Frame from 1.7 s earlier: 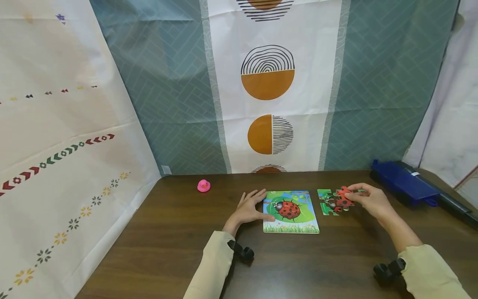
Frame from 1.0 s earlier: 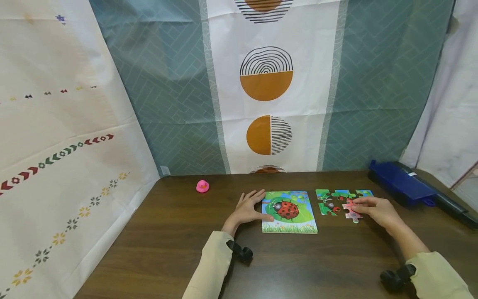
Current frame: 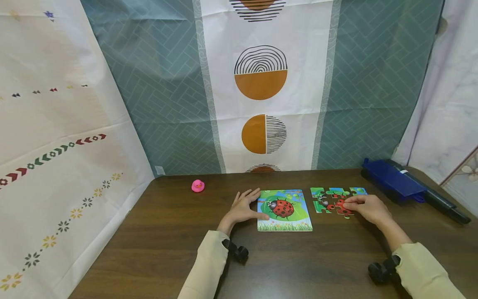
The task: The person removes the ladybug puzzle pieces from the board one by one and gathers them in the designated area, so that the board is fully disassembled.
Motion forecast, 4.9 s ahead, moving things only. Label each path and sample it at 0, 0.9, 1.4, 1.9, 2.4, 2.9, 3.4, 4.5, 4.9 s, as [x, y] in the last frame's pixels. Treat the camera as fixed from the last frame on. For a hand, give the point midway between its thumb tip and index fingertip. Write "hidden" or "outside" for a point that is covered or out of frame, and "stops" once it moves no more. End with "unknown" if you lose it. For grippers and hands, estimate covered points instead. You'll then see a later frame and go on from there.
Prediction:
right hand: [343, 204] [339, 199] [297, 202] [288, 208] [287, 210] [288, 210] [289, 209] [293, 216] [295, 216]

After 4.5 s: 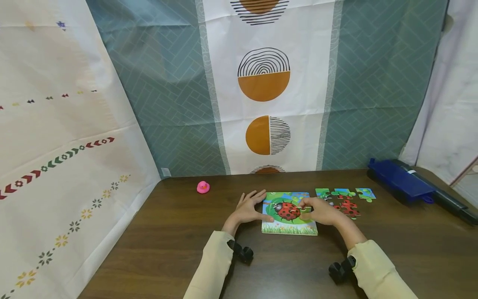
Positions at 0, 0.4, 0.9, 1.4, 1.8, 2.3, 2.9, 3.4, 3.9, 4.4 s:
green and red ladybug-rear edge puzzle piece: [305, 209] [305, 209] [307, 207] [311, 199] [355, 197] [369, 204] [372, 207] stops
right hand: [298, 216] [300, 216] [301, 212] [310, 200] [350, 193] [369, 199] [372, 203] [372, 205] [376, 201] [364, 191]

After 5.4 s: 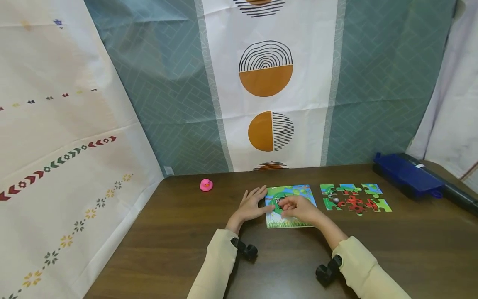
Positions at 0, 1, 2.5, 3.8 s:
white and dark green grass corner puzzle piece: [276, 220] [275, 220] [311, 204] [339, 222]
right hand: [277, 211] [277, 219] [311, 198] [340, 219]

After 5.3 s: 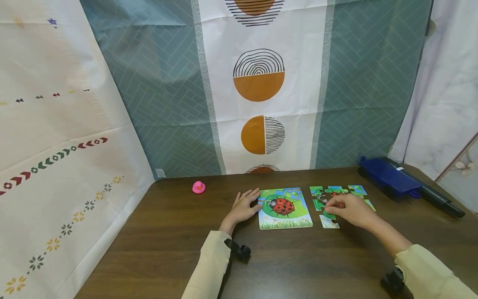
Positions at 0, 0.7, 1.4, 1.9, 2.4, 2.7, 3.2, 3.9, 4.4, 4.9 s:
green and white grass edge puzzle piece: [285, 221] [285, 221] [285, 221] [285, 222] [285, 218] [285, 216] [285, 216] [293, 211] [338, 211] [351, 221]
right hand: [322, 212] [287, 217] [285, 220] [285, 220] [287, 219] [289, 217] [289, 213] [298, 204] [342, 204] [354, 213]

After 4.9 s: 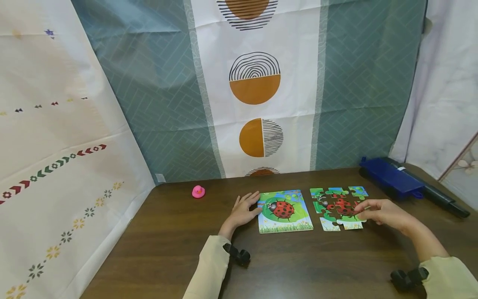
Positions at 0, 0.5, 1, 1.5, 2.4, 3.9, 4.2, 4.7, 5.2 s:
light green grass corner puzzle piece: [302, 222] [302, 222] [302, 222] [302, 222] [302, 222] [301, 218] [300, 217] [298, 212] hidden
right hand: [355, 215] [358, 218] [354, 218] [354, 217] [313, 213] [295, 218] [294, 216] [293, 207] unknown

